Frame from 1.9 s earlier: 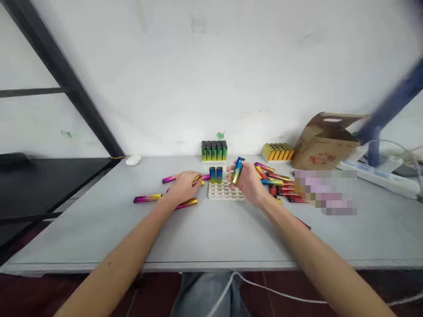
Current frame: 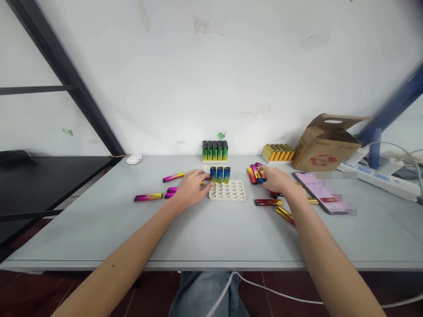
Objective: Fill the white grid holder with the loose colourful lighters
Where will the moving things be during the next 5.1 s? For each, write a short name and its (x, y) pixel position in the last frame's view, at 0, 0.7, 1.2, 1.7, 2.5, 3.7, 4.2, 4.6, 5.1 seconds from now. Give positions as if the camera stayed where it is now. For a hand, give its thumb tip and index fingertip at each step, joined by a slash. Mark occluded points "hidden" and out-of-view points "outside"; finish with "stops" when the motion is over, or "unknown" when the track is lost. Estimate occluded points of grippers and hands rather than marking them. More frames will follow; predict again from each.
blue-yellow lighter: (261, 180) (241, 164) (243, 169) (236, 176) (240, 176) (239, 171) (235, 173) stops
left hand: (211, 183)/(211, 180) (208, 179)/(208, 178) (208, 178)/(208, 178) (209, 179)/(208, 178) (209, 180)/(209, 179) (207, 179)/(207, 177) (201, 176)/(202, 174) (192, 177)/(198, 173) (196, 179)/(201, 177)
right hand: (269, 185)/(259, 175) (244, 157)/(238, 151) (247, 157)/(242, 165) (236, 167)/(235, 173) (238, 167)/(239, 173) (235, 164)/(234, 167) (235, 168)/(232, 169) stops

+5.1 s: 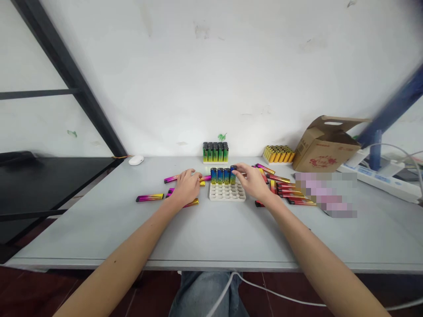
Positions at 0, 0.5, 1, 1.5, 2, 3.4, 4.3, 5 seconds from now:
left hand: (196, 180)/(202, 178) (198, 179)/(201, 176) (182, 178)/(186, 175) (194, 178)/(200, 173) (183, 170)/(190, 165) (202, 179)/(205, 179) stops
right hand: (233, 172)/(231, 169) (234, 175)/(231, 172) (229, 193)/(237, 186) (227, 190)/(235, 185) (233, 173)/(243, 153) (243, 157)/(238, 167) (237, 164)/(238, 174) (243, 161)/(240, 159)

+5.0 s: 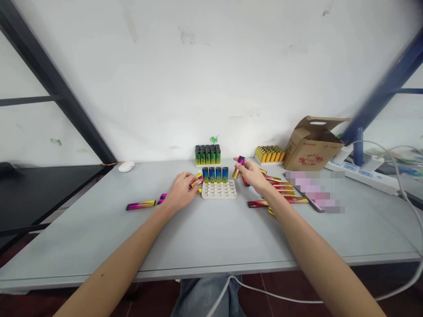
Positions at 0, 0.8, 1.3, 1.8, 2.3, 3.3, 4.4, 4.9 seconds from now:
purple-yellow lighter: (238, 167) (231, 174) stops
purple-yellow lighter: hidden hidden hidden (192, 180) (192, 181) (211, 184) (225, 177) (225, 178)
left hand: (196, 183)/(199, 183) (196, 184)/(198, 180) (192, 184)/(192, 180) (190, 183)/(190, 183) (186, 185)/(189, 179) (209, 185)/(208, 173) unknown
right hand: (235, 163)/(232, 161) (230, 175)/(231, 175) (232, 183)/(232, 180) (231, 183)/(232, 181) (226, 176)/(233, 154) (210, 190)/(212, 195) (228, 162)/(224, 174) (228, 166)/(222, 174)

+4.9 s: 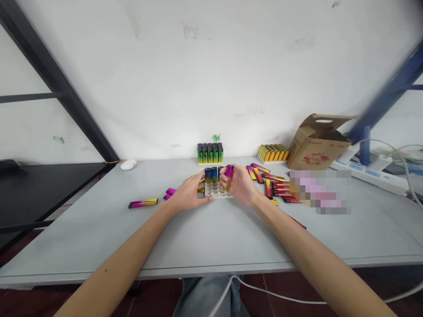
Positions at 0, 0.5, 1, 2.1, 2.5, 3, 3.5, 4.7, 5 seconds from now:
purple-yellow lighter: hidden hidden hidden hidden hidden hidden (198, 180) (233, 164) (234, 171)
left hand: (213, 198)/(211, 172) (213, 199)/(211, 174) (213, 198)/(211, 173) (212, 196)/(207, 169) (211, 195)/(206, 170) (201, 181)/(201, 179) (196, 183)/(197, 183) (206, 180)/(204, 171) (204, 181)/(201, 167)
right hand: (231, 164)/(225, 173) (228, 171)/(228, 177) (225, 173)/(225, 178) (234, 167)/(231, 167) (237, 173)/(234, 168) (237, 173)/(235, 170) (235, 175)/(233, 165) (231, 161)/(227, 163) (228, 166)/(233, 171)

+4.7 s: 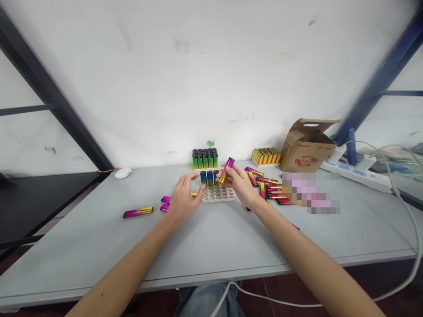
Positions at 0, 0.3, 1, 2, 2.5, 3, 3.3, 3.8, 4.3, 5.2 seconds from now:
purple-yellow lighter: (227, 170) (228, 176) (228, 177) (229, 180) (233, 178) (227, 183) (227, 185) (230, 178) (229, 178) (231, 182)
left hand: (202, 187)/(199, 177) (200, 188)/(196, 173) (201, 187)/(198, 174) (201, 187)/(198, 174) (198, 186)/(197, 175) (193, 183)/(194, 175) (188, 181)/(192, 174) (190, 182)/(193, 176) (194, 184)/(195, 178) (195, 187)/(197, 180)
right hand: (225, 167)/(222, 168) (222, 172)/(227, 177) (222, 175)/(218, 177) (229, 167)/(228, 179) (231, 171)/(233, 179) (225, 177)/(225, 183) (223, 175)/(223, 183) (226, 172)/(222, 173) (227, 176)/(225, 172) (231, 183)/(230, 181)

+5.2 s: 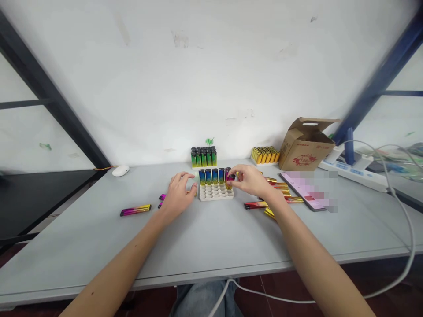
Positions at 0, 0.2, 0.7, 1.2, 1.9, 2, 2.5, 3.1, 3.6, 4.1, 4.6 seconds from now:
purple-yellow lighter: (245, 175) (245, 175) (245, 175) (244, 175) (245, 163) (246, 159) (248, 163) (248, 166) (249, 166) (239, 170) (239, 164)
left hand: (194, 185)/(195, 178) (194, 184)/(196, 178) (197, 185)/(198, 180) (203, 188)/(204, 187) (198, 183)/(201, 185) stops
right hand: (230, 182)/(229, 179) (230, 178)/(231, 165) (252, 165)/(250, 164) (244, 175)/(244, 176) (242, 162)/(244, 161) (245, 159)/(247, 157) (242, 159)/(244, 158) (249, 154)/(249, 166) (247, 158)/(247, 166) (237, 161)/(236, 172) (236, 159)/(233, 161)

